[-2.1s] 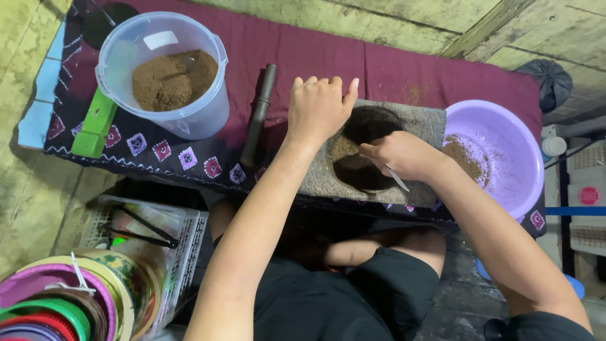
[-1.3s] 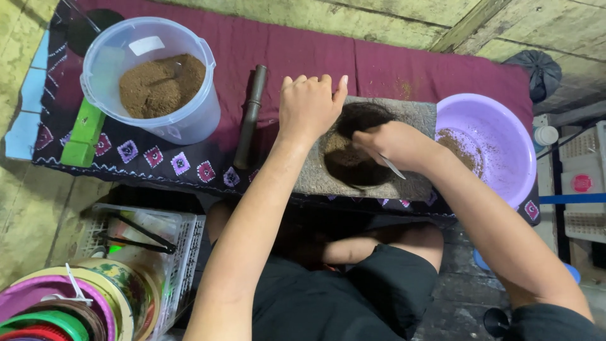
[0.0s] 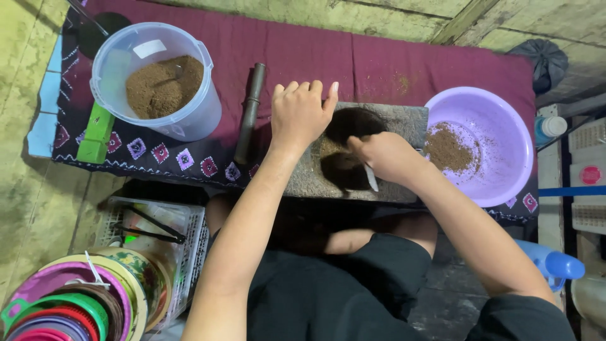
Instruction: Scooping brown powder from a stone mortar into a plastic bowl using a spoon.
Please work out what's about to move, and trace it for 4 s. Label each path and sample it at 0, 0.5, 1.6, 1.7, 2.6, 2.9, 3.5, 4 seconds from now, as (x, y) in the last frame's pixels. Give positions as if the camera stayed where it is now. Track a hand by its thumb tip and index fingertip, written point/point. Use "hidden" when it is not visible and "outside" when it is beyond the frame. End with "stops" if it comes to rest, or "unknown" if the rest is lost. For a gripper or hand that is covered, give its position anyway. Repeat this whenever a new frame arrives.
metal spoon: (366, 167) (371, 163) (365, 160) (368, 162) (380, 165) (377, 169) (371, 177) (370, 176)
right hand: (369, 155)/(355, 145) (361, 155)/(369, 158) (380, 166)/(374, 164) (385, 167)/(380, 164) (392, 166)/(390, 171) (389, 170)/(388, 174) (376, 175)/(373, 179) (375, 176)/(371, 179)

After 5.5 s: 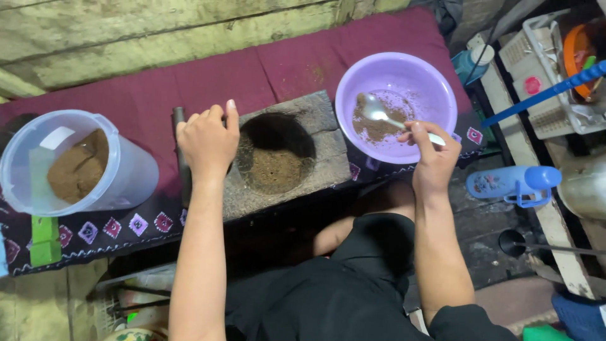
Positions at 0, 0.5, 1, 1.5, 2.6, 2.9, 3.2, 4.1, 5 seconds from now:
metal spoon: (400, 125) (398, 112) (263, 153) (259, 169) (288, 176) (305, 148) (307, 157) (294, 174) (311, 153)
right hand: (412, 122)/(405, 124) (410, 128)/(408, 119) (271, 166)/(264, 157) (275, 186)/(264, 180) (303, 182)/(296, 178) (314, 156)/(311, 154) (314, 164)/(317, 163) (305, 168)/(308, 175) (327, 140)/(325, 148)

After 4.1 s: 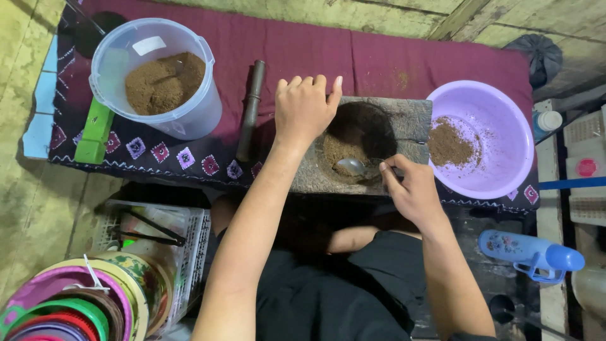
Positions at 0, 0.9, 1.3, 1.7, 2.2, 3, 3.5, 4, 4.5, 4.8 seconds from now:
metal spoon: (369, 168) (403, 153) (497, 172) (524, 168) (375, 129) (369, 154) (378, 157) (386, 159) (376, 164) (388, 149)
right hand: (383, 166)/(382, 173) (425, 147)/(418, 153) (510, 177)/(504, 177) (530, 185)/(529, 178) (374, 142)/(376, 133) (380, 170)/(373, 162) (391, 170)/(385, 163) (405, 170)/(398, 170) (384, 164)/(381, 161) (390, 154)/(389, 152)

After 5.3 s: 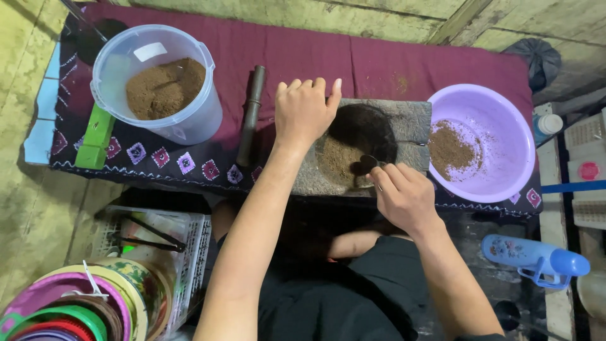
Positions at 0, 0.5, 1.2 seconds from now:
right hand: (377, 176)/(376, 175) (393, 147)/(390, 154) (381, 148)/(378, 153)

